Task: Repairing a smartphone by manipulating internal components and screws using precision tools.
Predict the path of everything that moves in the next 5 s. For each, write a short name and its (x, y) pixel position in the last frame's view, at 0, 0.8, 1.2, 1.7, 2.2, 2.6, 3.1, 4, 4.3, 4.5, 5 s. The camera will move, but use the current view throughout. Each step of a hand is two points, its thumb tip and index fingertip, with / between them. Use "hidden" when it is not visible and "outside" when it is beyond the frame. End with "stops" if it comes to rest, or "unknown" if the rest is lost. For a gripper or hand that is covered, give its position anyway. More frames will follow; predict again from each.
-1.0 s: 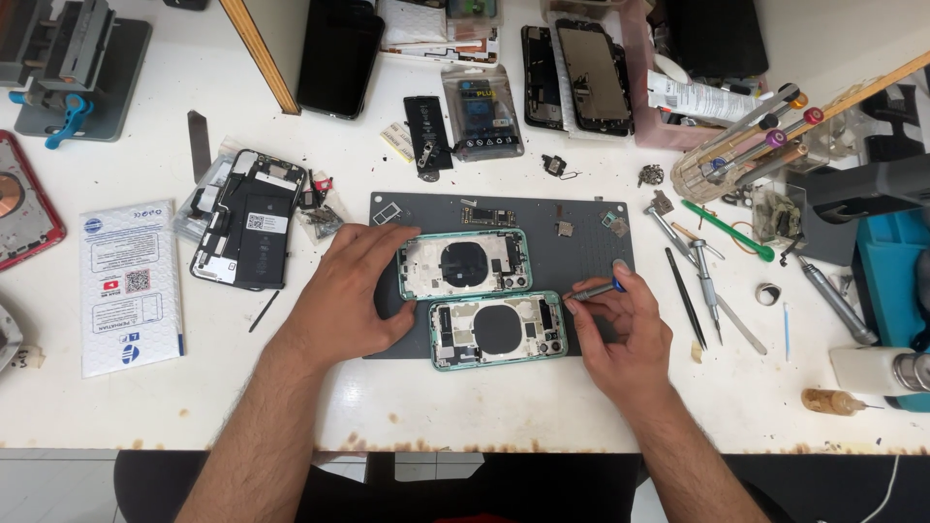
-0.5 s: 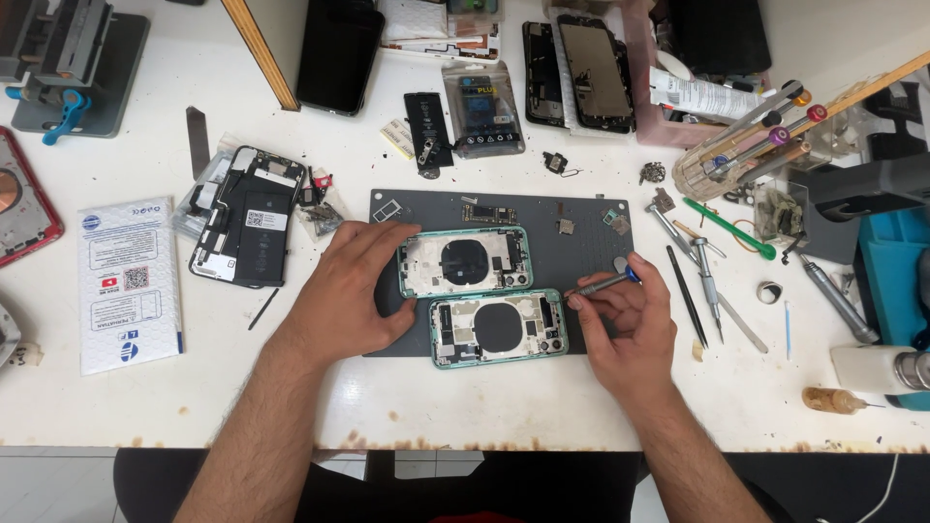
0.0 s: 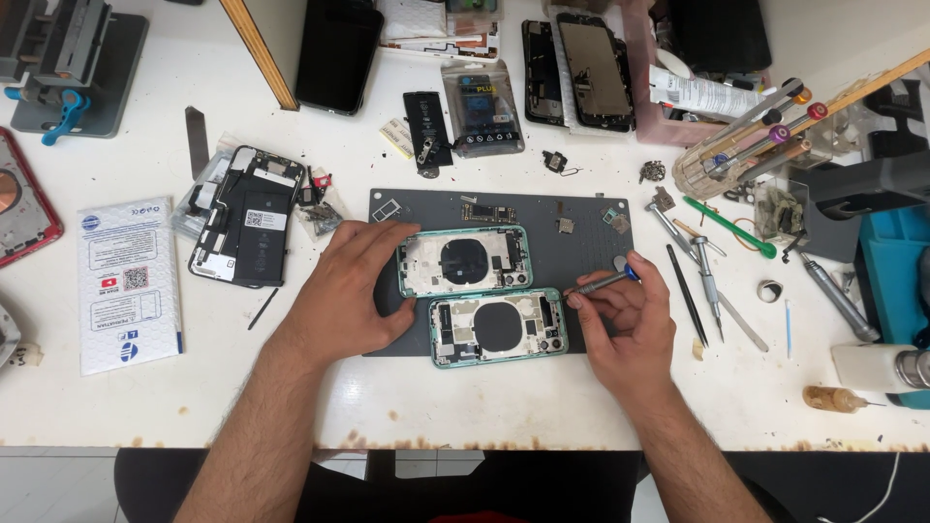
silver precision screwdriver with blue cap: (603, 282) (609, 281) (656, 254) (643, 253) (648, 252) (649, 252) (649, 253) (603, 282) (602, 282) (599, 284) (582, 296)
right hand: (582, 303)/(632, 255) (586, 301)/(639, 254) (625, 275)/(696, 227) (618, 273)/(681, 223) (619, 273)/(683, 223) (620, 273)/(683, 224) (621, 273)/(685, 224) (583, 301)/(628, 254) (582, 302)/(628, 255) (582, 303)/(625, 259) (572, 308)/(598, 274)

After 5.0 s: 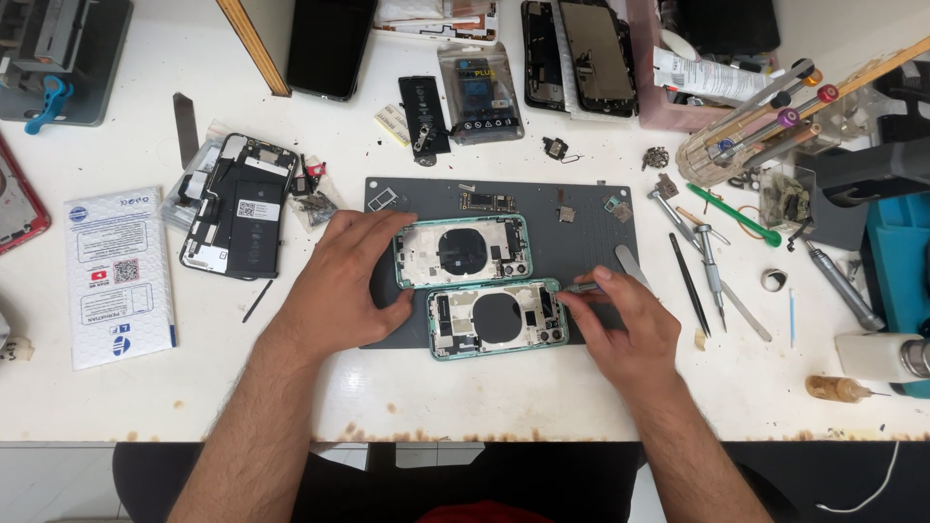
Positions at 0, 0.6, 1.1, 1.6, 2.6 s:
silver precision screwdriver with blue cap: (584, 288) (591, 286) (590, 287) (606, 275) (549, 191)
right hand: (574, 299)/(601, 265) (589, 292)/(606, 262) (587, 296)/(607, 265) (589, 297)/(636, 245) (537, 212)/(565, 157)

